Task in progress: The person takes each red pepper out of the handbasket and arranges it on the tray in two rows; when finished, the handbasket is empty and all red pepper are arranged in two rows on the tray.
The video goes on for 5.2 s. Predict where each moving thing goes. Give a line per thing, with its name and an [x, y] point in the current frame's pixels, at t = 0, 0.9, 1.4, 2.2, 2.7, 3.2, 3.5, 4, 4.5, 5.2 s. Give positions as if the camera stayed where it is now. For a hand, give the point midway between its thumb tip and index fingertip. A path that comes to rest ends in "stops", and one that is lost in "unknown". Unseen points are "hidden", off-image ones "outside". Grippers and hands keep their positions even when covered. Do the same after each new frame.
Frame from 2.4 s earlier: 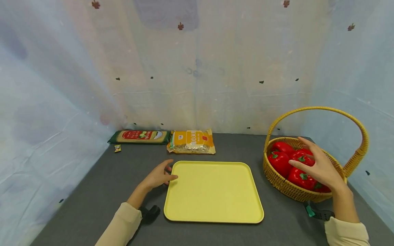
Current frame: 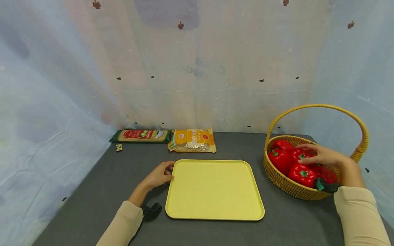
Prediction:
red bell pepper: [301, 156] [302, 156] [305, 149] [251, 141] [208, 146] [191, 156] [190, 159] [188, 161] [187, 161] [184, 161]
right hand: [298, 155] [299, 155] [305, 144] [251, 137] [205, 141] [188, 150] [186, 153] [185, 158] stops

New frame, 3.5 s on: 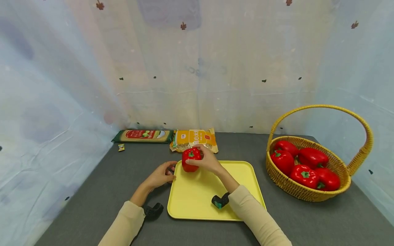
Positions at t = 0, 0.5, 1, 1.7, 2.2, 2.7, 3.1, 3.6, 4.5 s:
right hand: [188, 154] [187, 158] [187, 160] [186, 160] [186, 159] [185, 159] [185, 158] [185, 157] [203, 147]

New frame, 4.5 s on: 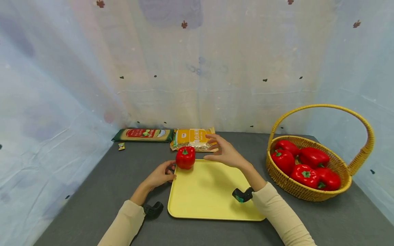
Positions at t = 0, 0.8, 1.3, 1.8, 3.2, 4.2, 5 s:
red bell pepper: [287, 148] [287, 148] [287, 148] [287, 148] [286, 146] [292, 141] [290, 139]
right hand: [204, 146] [274, 139] [291, 136] [290, 137] [286, 147] [292, 140] [295, 136]

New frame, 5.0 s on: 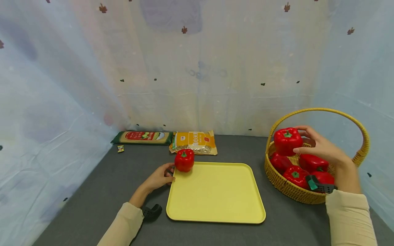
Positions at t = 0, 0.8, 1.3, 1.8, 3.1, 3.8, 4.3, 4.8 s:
red bell pepper: [288, 141] [242, 139] [228, 142] [219, 150] [212, 161] stops
right hand: [292, 139] [247, 138] [231, 142] [222, 149] [215, 159] [217, 155] [236, 147] [270, 148]

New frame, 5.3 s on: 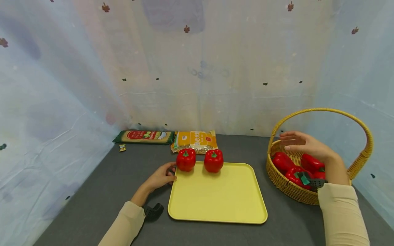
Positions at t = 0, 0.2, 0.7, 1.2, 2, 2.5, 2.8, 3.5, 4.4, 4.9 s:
red bell pepper: [283, 162] [283, 162] [283, 162] [283, 162] [283, 158] [287, 152] [290, 149] [273, 145] [246, 155] [243, 162]
right hand: [282, 142] [283, 140] [280, 143] [276, 151] [279, 157] [283, 148] [286, 145] [271, 140] [243, 151] [239, 159]

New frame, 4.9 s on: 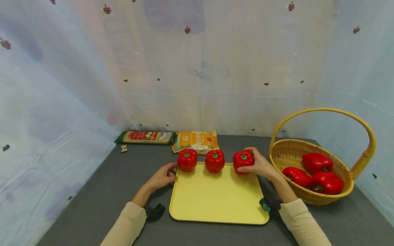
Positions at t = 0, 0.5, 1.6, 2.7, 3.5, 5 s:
red bell pepper: [318, 163] [318, 163] [318, 163] [318, 163] [316, 163] [314, 149]
right hand: [241, 159] [241, 159] [248, 150] [304, 137] [309, 148] [317, 144]

